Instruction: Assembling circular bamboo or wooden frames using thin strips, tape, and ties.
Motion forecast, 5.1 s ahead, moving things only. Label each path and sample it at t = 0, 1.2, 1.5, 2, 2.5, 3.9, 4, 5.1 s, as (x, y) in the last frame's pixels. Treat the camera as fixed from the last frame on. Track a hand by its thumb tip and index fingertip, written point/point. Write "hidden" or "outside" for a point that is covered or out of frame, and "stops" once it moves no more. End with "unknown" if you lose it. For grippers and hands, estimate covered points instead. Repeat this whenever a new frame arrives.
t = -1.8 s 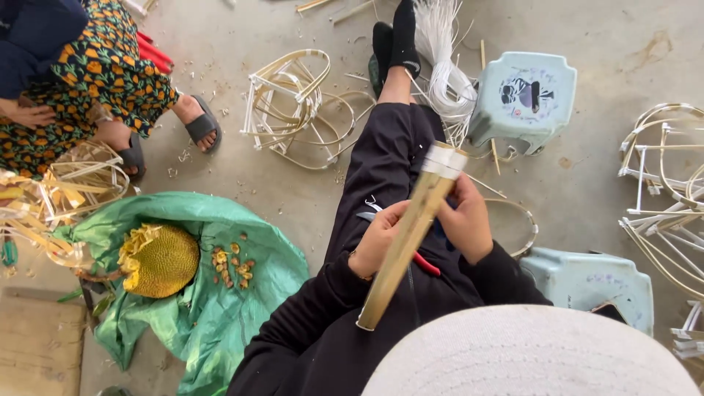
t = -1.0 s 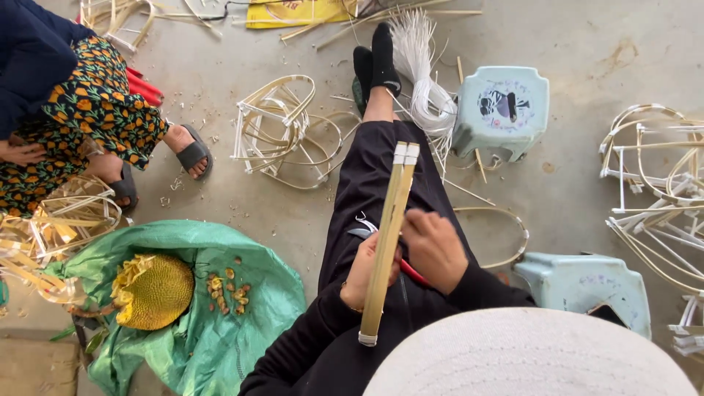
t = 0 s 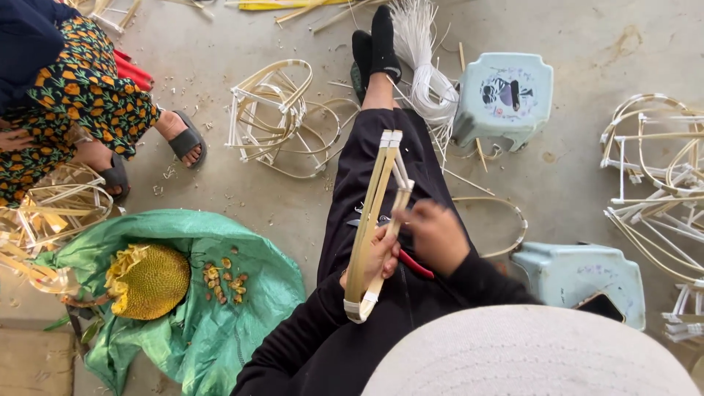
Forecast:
U-shaped bamboo frame with white crossbars: (380, 225) (436, 198) (442, 199) (436, 207) (471, 227) (391, 274) (388, 277) (400, 262)
dark blue cloth: hidden (460, 191) (456, 168) (427, 242) (410, 234) (423, 209) (427, 213) (398, 220)
left hand: (393, 233)/(400, 233) (402, 261)/(414, 253) (401, 262)/(409, 254) (398, 236)/(409, 216) (401, 238)/(411, 224) (399, 248)/(409, 248) (401, 247)/(411, 252) (401, 231)/(408, 239)
right hand: (412, 230)/(397, 210) (462, 158)/(458, 152) (466, 160)/(460, 142) (424, 230)/(419, 210) (402, 216)/(405, 214) (418, 206)/(421, 198) (419, 209)/(421, 200) (398, 215)/(405, 212)

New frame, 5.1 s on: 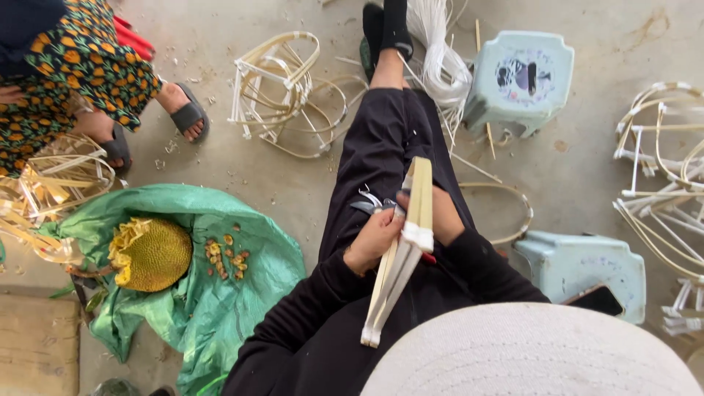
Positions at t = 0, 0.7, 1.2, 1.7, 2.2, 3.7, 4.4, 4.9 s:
U-shaped bamboo frame with white crossbars: (400, 247) (385, 178) (425, 134) (427, 190) (419, 207) (443, 204) (448, 202) (455, 195)
dark blue cloth: (400, 205) (590, 263) (589, 266) (587, 271) (585, 277) stops
left hand: (402, 217)/(409, 225) (379, 135)/(391, 137) (425, 152)/(406, 149) (425, 197)/(423, 177) (418, 213)/(407, 213) (440, 201)/(433, 204) (442, 185)/(446, 165) (413, 205)/(427, 182)
right hand: (400, 200)/(407, 197) (569, 267)/(604, 264) (511, 198)/(511, 183) (461, 197)/(447, 188) (439, 219)/(438, 226) (454, 209)/(450, 194) (481, 197)/(472, 192) (513, 185)/(501, 182)

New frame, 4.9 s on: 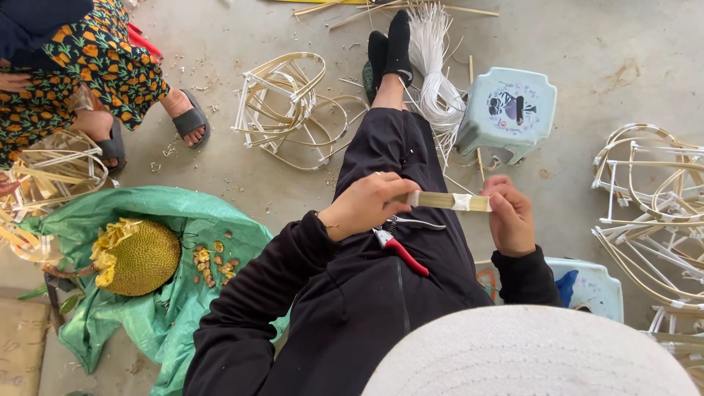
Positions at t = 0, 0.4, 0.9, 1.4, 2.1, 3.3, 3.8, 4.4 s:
U-shaped bamboo frame with white crossbars: (445, 202) (440, 183) (428, 209) (406, 220) (288, 247) (338, 267) (339, 263) (341, 275)
left hand: (405, 208)/(420, 186) (379, 222)/(388, 217) (370, 167)/(368, 145) (346, 165)/(352, 150) (321, 173)/(337, 166) (377, 269)/(380, 259) (382, 264)/(377, 257) (322, 201)/(327, 176)
right hand: (500, 196)/(488, 194) (509, 175)/(475, 176) (471, 215)/(462, 206) (433, 271)/(434, 243) (385, 246)/(390, 210) (391, 260)/(391, 272) (390, 263)/(388, 271) (409, 267)/(419, 233)

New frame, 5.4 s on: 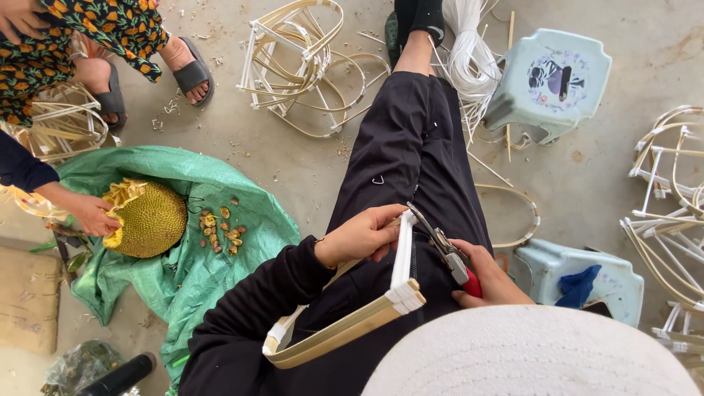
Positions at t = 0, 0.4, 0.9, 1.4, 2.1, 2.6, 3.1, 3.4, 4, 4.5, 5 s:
U-shaped bamboo frame with white crossbars: (352, 297) (350, 280) (388, 224) (363, 279) (357, 296) (363, 289) (367, 288) (359, 265) (400, 207) (409, 167) (442, 182)
dark blue cloth: (577, 286) (577, 286) (577, 286) (577, 286) (577, 286) (577, 286) (577, 286) (577, 286) (530, 246) (496, 218) (430, 222)
red-handled pruning shears: (449, 255) (453, 246) (502, 187) (474, 199) (445, 251) (453, 252) (446, 252) (489, 219) hidden hidden hidden
left hand: (403, 229)/(420, 219) (403, 224)/(417, 219) (357, 170)/(354, 134) (415, 225)/(426, 222) (404, 222)/(416, 216) (406, 214)/(420, 206) (407, 227)/(418, 221) (408, 197)/(417, 190) (356, 210)/(349, 177) (387, 215)/(392, 209) (403, 228)/(415, 212)
right hand: (454, 295)/(449, 241) (442, 269)/(446, 247) (462, 216)/(468, 189) (448, 237)/(447, 198) (459, 265)/(463, 238) (449, 294)/(444, 231) (446, 288)/(442, 241) (471, 252)/(474, 224) (562, 257)/(581, 255) (492, 221)/(489, 200) (414, 199)/(423, 179)

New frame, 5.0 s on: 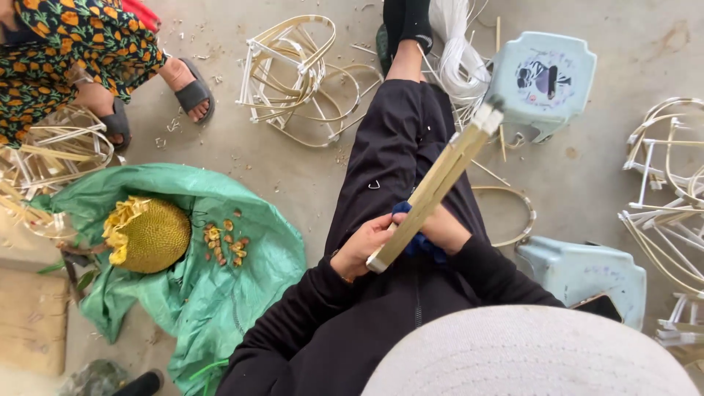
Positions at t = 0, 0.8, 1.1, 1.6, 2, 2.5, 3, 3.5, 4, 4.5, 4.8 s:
U-shaped bamboo frame with white crossbars: (435, 185) (436, 187) (444, 182) (450, 184) (442, 172) (435, 162) (456, 195) (441, 175) (400, 241) (404, 195) (402, 197)
dark blue cloth: (416, 229) (433, 199) (427, 182) (429, 188) (471, 173) (457, 179) (415, 211) (409, 196) (413, 229) (450, 199) (449, 229)
left hand: (398, 233)/(410, 215) (405, 229)/(417, 219) (403, 220)/(418, 208) (403, 223)/(416, 210) (403, 231)/(417, 213) (404, 225)/(417, 218) (413, 224)/(425, 212) (410, 217)/(422, 200) (406, 224)/(420, 202) (391, 239)/(406, 238) (340, 182)/(359, 172)
right hand: (408, 203)/(416, 182) (423, 181)/(430, 182) (417, 180)/(428, 180) (424, 190)/(433, 164) (454, 156)/(463, 136) (454, 163)/(459, 150) (414, 202)/(416, 188) (415, 186)/(420, 189) (414, 209)/(413, 189) (443, 191)/(450, 168) (438, 207)/(447, 213)

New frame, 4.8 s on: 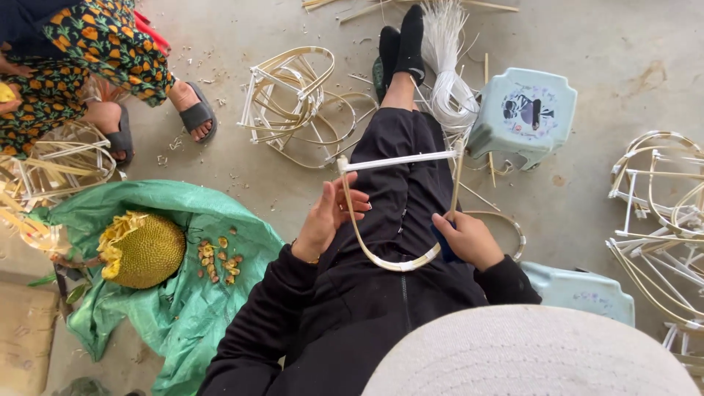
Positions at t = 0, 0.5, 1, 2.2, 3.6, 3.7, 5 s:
U-shaped bamboo frame with white crossbars: (400, 207) (397, 220) (355, 160) (285, 79) stops
dark blue cloth: (445, 236) (419, 285) (496, 247) (572, 283) stops
U-shaped bamboo frame with white crossbars: (495, 238) (495, 238) (495, 238) (485, 235) (409, 181) (398, 182) (483, 194)
left hand: (341, 190)/(360, 182) (353, 180)/(357, 170) (311, 158)/(314, 154) (372, 207)/(362, 178) (392, 174)/(395, 160) (387, 172)/(392, 159) (429, 240)/(432, 199)
right hand: (434, 219)/(443, 226) (423, 286)/(432, 276) (497, 244)/(502, 240) (489, 262)/(486, 257) (504, 209)/(485, 226) (491, 221)/(475, 232) (484, 212)/(478, 197)

